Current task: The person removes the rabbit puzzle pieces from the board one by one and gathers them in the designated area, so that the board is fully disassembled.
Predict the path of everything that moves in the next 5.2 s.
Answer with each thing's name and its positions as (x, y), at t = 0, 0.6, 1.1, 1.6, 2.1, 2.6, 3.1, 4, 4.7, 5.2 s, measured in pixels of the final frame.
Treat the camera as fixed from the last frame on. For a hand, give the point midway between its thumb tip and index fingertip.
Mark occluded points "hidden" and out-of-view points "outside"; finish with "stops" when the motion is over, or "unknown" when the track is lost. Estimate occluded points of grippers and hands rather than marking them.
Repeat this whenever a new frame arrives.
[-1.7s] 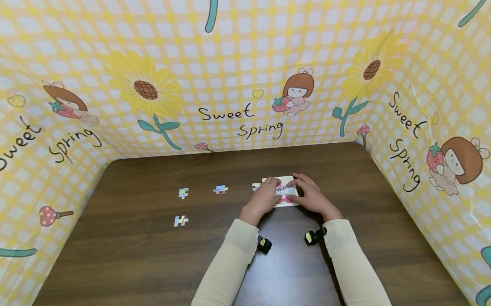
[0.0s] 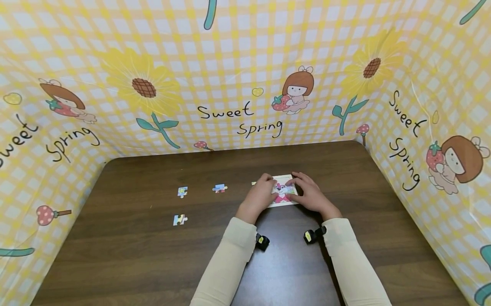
rabbit face puzzle piece: (280, 188) (280, 187) (280, 188) (275, 188) (237, 201) (219, 211) stops
left hand: (269, 186) (269, 189) (269, 190) (264, 188) (227, 199) (207, 211) (209, 211) (213, 206) (277, 189) (280, 188)

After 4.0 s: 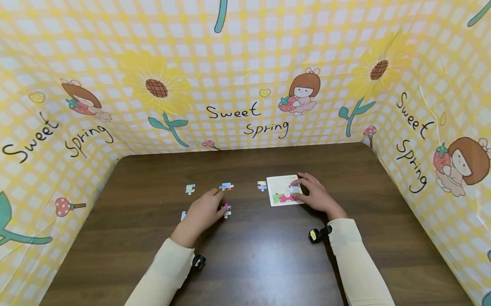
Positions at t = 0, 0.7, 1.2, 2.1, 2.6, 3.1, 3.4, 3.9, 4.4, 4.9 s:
left hand: (220, 204) (282, 188) (285, 188) (285, 188) (281, 186) (280, 186) (280, 186) (280, 186) (284, 183) (279, 184)

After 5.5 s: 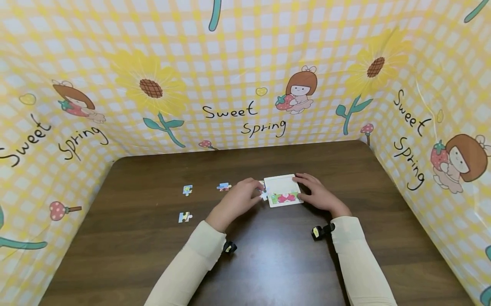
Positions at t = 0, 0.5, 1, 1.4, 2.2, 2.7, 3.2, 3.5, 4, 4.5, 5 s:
pale blue and white puzzle piece: (263, 195) (262, 206) stops
left hand: (254, 194) (252, 203) (252, 205) (252, 204) (261, 197) (271, 195) stops

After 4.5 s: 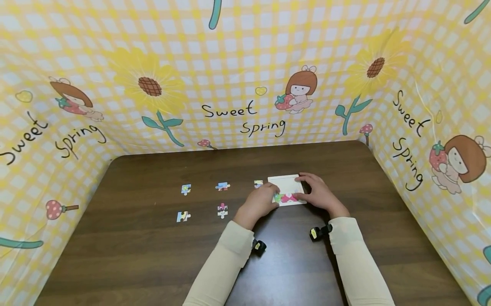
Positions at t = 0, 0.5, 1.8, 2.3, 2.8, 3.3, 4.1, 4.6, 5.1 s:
green corner puzzle piece: (278, 198) (278, 198) (279, 198) (279, 198) (279, 196) (244, 197) (181, 224) (180, 242) (178, 244)
left hand: (270, 197) (270, 197) (270, 195) (271, 195) (271, 194) (236, 196) (173, 223) (173, 239) (172, 241)

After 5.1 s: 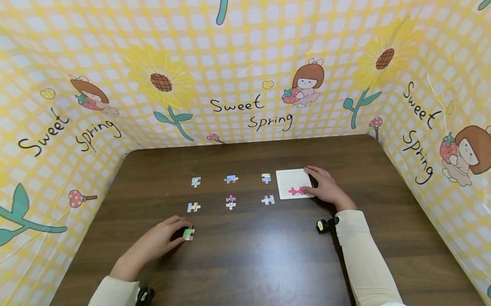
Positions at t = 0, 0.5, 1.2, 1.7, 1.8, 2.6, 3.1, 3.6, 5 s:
left hand: (183, 230) (183, 232) (226, 204) (278, 192) (283, 190) (286, 189) (286, 190) (285, 191) (284, 186)

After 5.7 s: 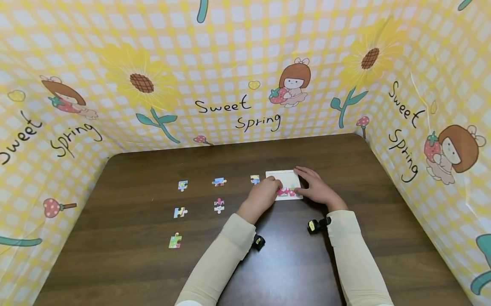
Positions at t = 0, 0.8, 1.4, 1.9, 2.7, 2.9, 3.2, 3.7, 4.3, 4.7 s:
pink and white puzzle piece: (285, 192) (281, 192) (258, 202) (228, 223) (220, 237) (220, 238) (220, 238) (222, 239) hidden hidden
left hand: (270, 188) (268, 189) (246, 200) (216, 222) (208, 236) (208, 236) (208, 237) (217, 227) (259, 206) (274, 195)

